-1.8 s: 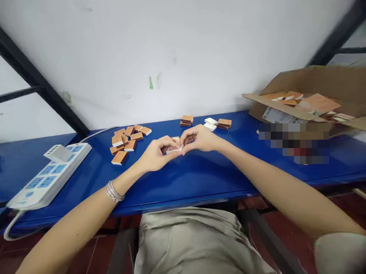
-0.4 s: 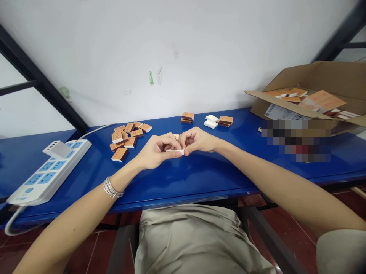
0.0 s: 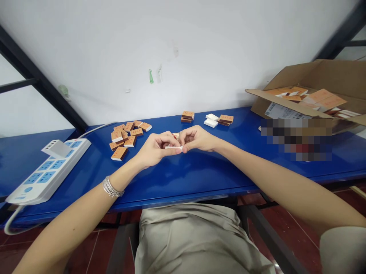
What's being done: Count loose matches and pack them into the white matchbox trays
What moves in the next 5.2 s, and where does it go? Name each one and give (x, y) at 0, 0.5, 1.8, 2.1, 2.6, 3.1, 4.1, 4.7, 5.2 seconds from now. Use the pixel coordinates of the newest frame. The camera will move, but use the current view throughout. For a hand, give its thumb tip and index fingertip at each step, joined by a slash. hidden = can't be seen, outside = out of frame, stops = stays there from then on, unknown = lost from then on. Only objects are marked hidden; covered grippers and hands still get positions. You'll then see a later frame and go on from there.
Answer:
white matchbox tray: (174, 148) (172, 151) (186, 162) (185, 160) (194, 144) (200, 142) (213, 139) stops
red-tipped match: hidden hidden hidden hidden hidden hidden (176, 145) (174, 168) (167, 158)
left hand: (184, 151)/(181, 150) (184, 154)/(182, 152) (182, 170)/(180, 159) (180, 167)/(179, 158) (177, 152)/(172, 142) (164, 143)/(159, 139) (176, 147)/(174, 147) (159, 150)/(160, 151) (163, 144)/(161, 145)
right hand: (182, 153)/(183, 146) (182, 156)/(182, 149) (188, 146)/(188, 144) (186, 147)/(187, 145) (201, 151)/(193, 142) (186, 149)/(183, 146) (177, 152)/(178, 151) (180, 164)/(178, 163) (176, 155)/(174, 154)

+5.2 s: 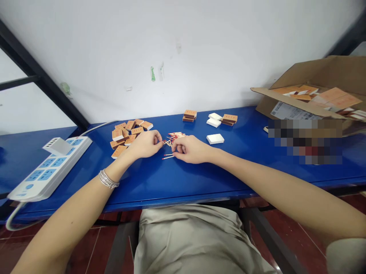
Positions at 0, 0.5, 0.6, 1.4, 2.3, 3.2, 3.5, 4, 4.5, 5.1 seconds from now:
left hand: (164, 144)/(161, 144) (169, 142)/(167, 144) (174, 141)/(171, 142) (165, 142)/(168, 140) (164, 144)/(167, 144) (166, 145)/(166, 140) (164, 143)/(166, 143) stops
right hand: (177, 155)/(175, 154) (175, 148)/(175, 149) (174, 144)/(172, 147) (175, 154)/(172, 157) (178, 149)/(177, 152) (177, 147)/(175, 149) (177, 149)/(174, 152) (176, 149)/(173, 149) (176, 146)/(175, 150) (179, 155)/(178, 158)

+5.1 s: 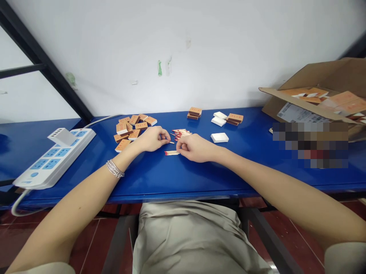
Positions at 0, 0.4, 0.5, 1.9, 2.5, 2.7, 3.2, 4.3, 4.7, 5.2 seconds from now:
left hand: (166, 141)/(169, 141) (168, 142)/(170, 143) (169, 142)/(170, 142) (170, 149)/(171, 152) (169, 141)/(168, 143) (167, 140)/(166, 142) (170, 146)/(173, 147) (180, 141)/(181, 141) (178, 141)/(178, 141) (170, 137)/(172, 138)
right hand: (182, 151)/(181, 154) (177, 144)/(176, 146) (176, 144)/(175, 146) (196, 142)/(193, 142) (191, 145)/(188, 147) (181, 149)/(178, 152) (196, 142)/(192, 142) (192, 142)/(189, 143) (194, 139)/(191, 142) (176, 144)/(174, 147)

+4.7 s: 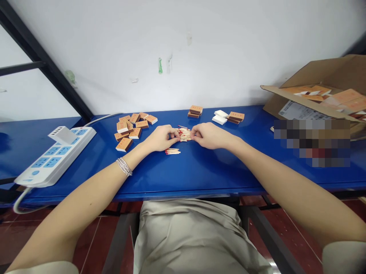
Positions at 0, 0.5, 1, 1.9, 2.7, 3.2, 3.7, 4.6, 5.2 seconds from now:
red-tipped match: hidden hidden hidden hidden hidden (180, 135) (179, 135) (179, 136) (174, 156)
left hand: (179, 139)/(179, 139) (171, 136)/(172, 137) (171, 144)/(173, 146) (171, 147)/(172, 148) (176, 138)/(175, 138) (184, 137)/(180, 138) (182, 136)/(178, 138) (180, 136)/(177, 138) (174, 134)/(173, 135)
right hand: (194, 138)/(192, 140) (176, 143)/(175, 146) (187, 137)/(185, 138) (199, 139)/(194, 140) (193, 138)/(191, 140) (180, 139)/(183, 139) (179, 141)/(183, 136) (182, 139)/(183, 135) (179, 147)/(176, 144)

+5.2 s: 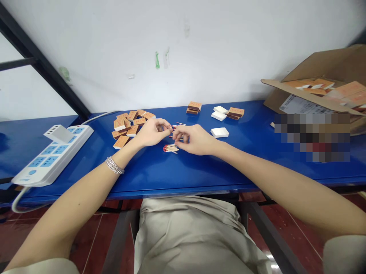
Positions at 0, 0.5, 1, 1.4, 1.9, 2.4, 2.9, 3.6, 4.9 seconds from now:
left hand: (172, 131)/(171, 132) (177, 131)/(174, 132) (169, 114)/(169, 129) (170, 120)/(169, 131) stops
right hand: (177, 144)/(174, 141) (179, 137)/(178, 138) (179, 145)/(177, 146) (191, 138)/(187, 139) (182, 141)/(182, 143) (184, 139)/(182, 140) (177, 141)/(175, 143) (182, 137)/(181, 140) (187, 137)/(186, 139)

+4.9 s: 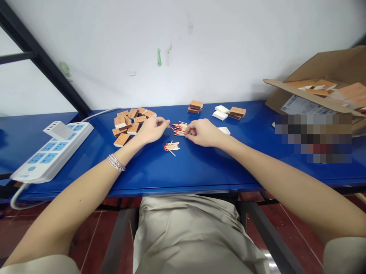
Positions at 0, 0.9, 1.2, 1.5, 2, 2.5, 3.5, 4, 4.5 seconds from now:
right hand: (188, 135)/(186, 138) (180, 139)/(178, 141) (194, 132)/(191, 133) (191, 135)/(189, 137) (181, 139)/(181, 141) (186, 133)/(184, 132) (189, 133)/(186, 132) (185, 133)/(183, 134) (184, 134)/(183, 133)

